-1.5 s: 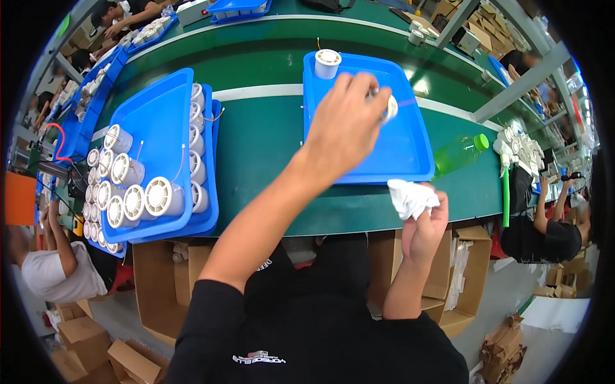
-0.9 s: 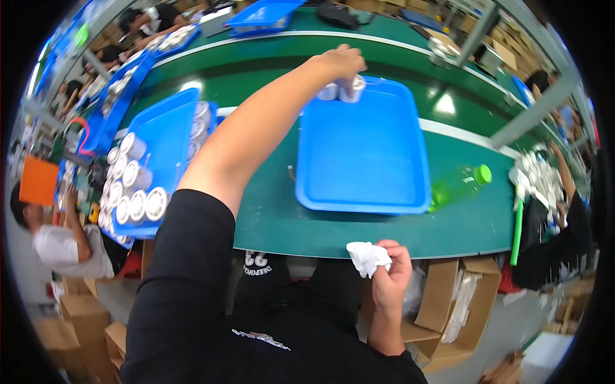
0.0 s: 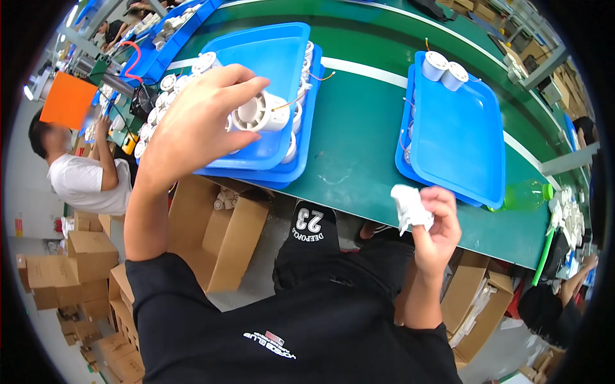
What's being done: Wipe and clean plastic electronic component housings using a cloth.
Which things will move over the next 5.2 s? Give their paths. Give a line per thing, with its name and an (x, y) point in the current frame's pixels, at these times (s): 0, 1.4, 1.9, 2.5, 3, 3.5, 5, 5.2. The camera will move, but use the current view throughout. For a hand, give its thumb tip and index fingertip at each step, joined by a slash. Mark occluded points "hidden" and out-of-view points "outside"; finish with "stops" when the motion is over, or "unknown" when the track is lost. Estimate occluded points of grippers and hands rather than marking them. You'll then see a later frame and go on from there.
white wiping cloth: (410, 207) (506, 157) (490, 189) (480, 188) (476, 189) (473, 193) (473, 199) (473, 199)
white cylindrical housing with wire: (261, 111) (413, 144) (408, 126) (407, 125) (405, 127) (413, 132) (358, 162) (362, 159)
left hand: (247, 138)/(263, 94) (399, 164)/(388, 133) (369, 124)/(404, 134) (367, 126)/(418, 142) (366, 129)/(406, 134) (396, 151)/(394, 127) (385, 184)/(400, 175) (386, 181)/(401, 172)
right hand: (413, 217)/(422, 206) (509, 165)/(519, 161) (494, 195)/(501, 192) (483, 197)/(494, 190) (479, 199)/(490, 192) (477, 203)/(488, 195) (477, 207)/(487, 201) unknown

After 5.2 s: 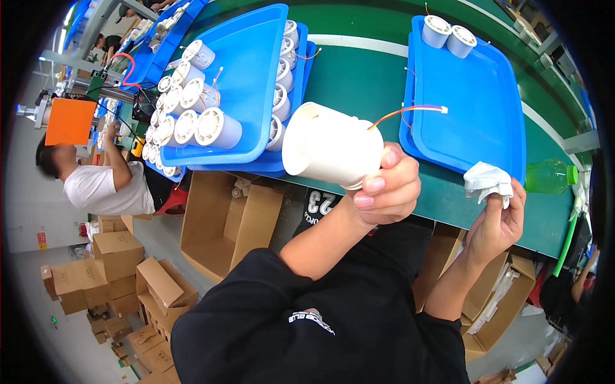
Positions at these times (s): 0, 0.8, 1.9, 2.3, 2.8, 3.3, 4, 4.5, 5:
white wiping cloth: (490, 182) (493, 182) (458, 219) (449, 221) (412, 212) (377, 196) (336, 124) (387, 143) (400, 174)
white cylindrical housing with wire: (332, 147) (362, 127) (478, 52) stops
white cylindrical housing with wire: (218, 129) (218, 129) (218, 129) (218, 129) (218, 129) (218, 120) (297, 141) (370, 128) (395, 131)
left hand: (371, 169)/(383, 158) (405, 135)/(401, 153) (479, 54)/(483, 41) (474, 36)/(467, 11) (214, 107)/(217, 69) (208, 129)/(220, 95) (286, 153)/(286, 137) (348, 151)/(351, 133) (384, 163)/(363, 120)

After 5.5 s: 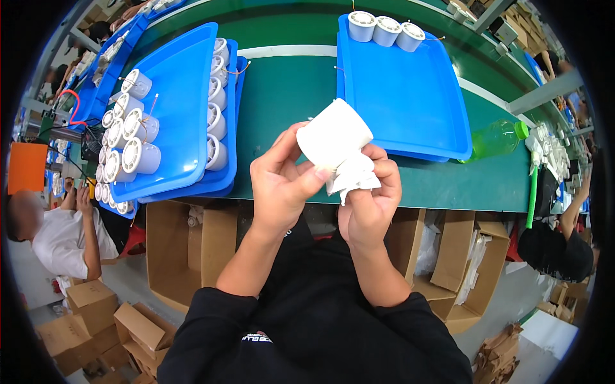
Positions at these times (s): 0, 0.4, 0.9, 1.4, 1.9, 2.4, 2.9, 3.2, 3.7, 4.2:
white wiping cloth: (354, 175) (370, 147) (427, 118) (437, 130) (435, 133) (434, 136) (429, 143) (402, 157) (430, 147) (443, 165)
white cylindrical housing with wire: (333, 134) (329, 134) (328, 130) (331, 130) (336, 128) (353, 136) (354, 140) (359, 150) (380, 162) (406, 140)
left hand: (328, 170)/(314, 125) (299, 144)/(328, 134) (288, 137)/(346, 139) (292, 137)/(350, 142) (297, 134)/(352, 142) (336, 161)/(336, 131) (339, 164)/(339, 134) (355, 177)/(343, 139) (368, 188)/(352, 155) (385, 161)/(385, 128)
right hand: (345, 182)/(362, 169) (361, 154)/(379, 142) (453, 131)/(442, 104) (462, 144)/(453, 116) (461, 146)/(453, 119) (458, 147)/(451, 121) (442, 149)/(446, 131) (388, 161)/(418, 153) (426, 153)/(445, 148) (440, 169)/(457, 166)

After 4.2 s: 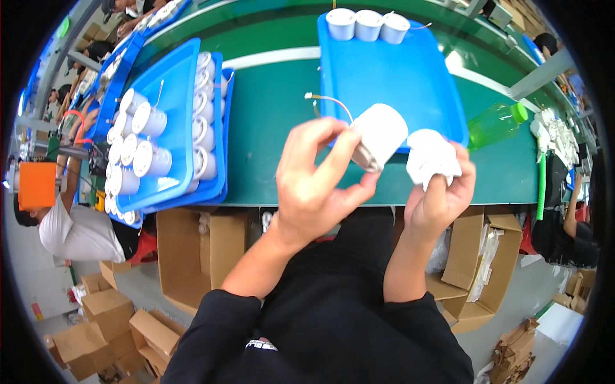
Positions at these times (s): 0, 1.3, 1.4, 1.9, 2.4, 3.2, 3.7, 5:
white wiping cloth: (431, 158) (395, 207) (379, 207) (324, 204) (256, 214) (308, 190) (339, 122) (411, 147)
white cylindrical housing with wire: (378, 135) (418, 32) stops
white cylindrical housing with wire: (152, 159) (152, 159) (152, 159) (149, 145) (233, 207) (270, 148) (302, 147) (295, 121)
left hand: (365, 159)/(356, 125) (219, 6)/outside (163, 85)/(165, 63) (142, 169)/(144, 133) (227, 217)/(226, 180) (284, 192)/(233, 140) (309, 177)/(278, 138) (253, 138)/(309, 128)
right hand: (429, 163)/(447, 158) (393, 211)/(407, 204) (380, 212)/(393, 204) (328, 209)/(335, 200) (264, 205)/(243, 193) (298, 187)/(305, 161) (341, 136)/(347, 122) (419, 156)/(432, 150)

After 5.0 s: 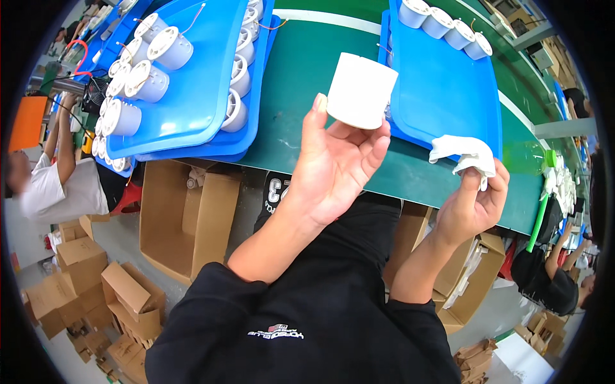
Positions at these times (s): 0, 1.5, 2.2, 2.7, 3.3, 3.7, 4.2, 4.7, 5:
white wiping cloth: (464, 156) (451, 159) (463, 162) (479, 184) (481, 187) (476, 188) (530, 251) (486, 215) (458, 205)
white cylindrical housing with wire: (361, 91) (294, 111) (312, 173) (499, 123) (490, 149) (468, 101) (413, 32) stops
left hand: (311, 95)/(372, 103) (302, 116)/(348, 115) (323, 159)/(372, 163) (460, 129)/(501, 121) (463, 167)/(486, 184) (441, 114)/(469, 98) (419, 39)/(414, 21) (345, 11)/outside (179, 40)/(166, 27)
right hand: (469, 166)/(483, 165) (457, 170)/(472, 166) (472, 175)/(482, 171) (484, 193)/(493, 192) (480, 194)/(490, 193) (480, 197)/(489, 196) (531, 265)/(546, 257) (493, 229)/(503, 220) (464, 216)/(477, 208)

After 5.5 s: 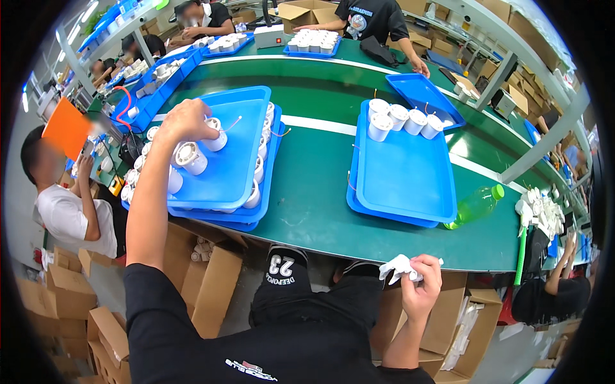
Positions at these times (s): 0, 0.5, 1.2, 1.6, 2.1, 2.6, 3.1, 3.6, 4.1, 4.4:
white wiping cloth: (401, 269) (403, 260) (373, 276) (375, 261) (371, 264) (407, 228) (382, 248) (365, 261) (376, 259) (384, 246)
white cylindrical housing with wire: (213, 134) (325, 191) (362, 282) (358, 267) (374, 238) (361, 235) (359, 230) (364, 237) (363, 242) (362, 244)
left hand: (212, 133)/(205, 117) (305, 206)/(315, 167) (346, 289)/(365, 264) (347, 284)/(355, 251) (365, 255)/(364, 230) (342, 238)/(358, 234) (328, 228)/(361, 233) (339, 243)/(357, 239) (338, 237)/(360, 238) (341, 241)/(365, 247)
right hand: (407, 273)/(413, 264) (411, 265)/(418, 259) (378, 272)/(370, 261) (375, 263)/(368, 249) (367, 263)/(382, 260) (410, 236)/(418, 232) (379, 254)/(391, 247) (359, 260)/(369, 253) (366, 264)/(380, 259) (377, 254)/(389, 251)

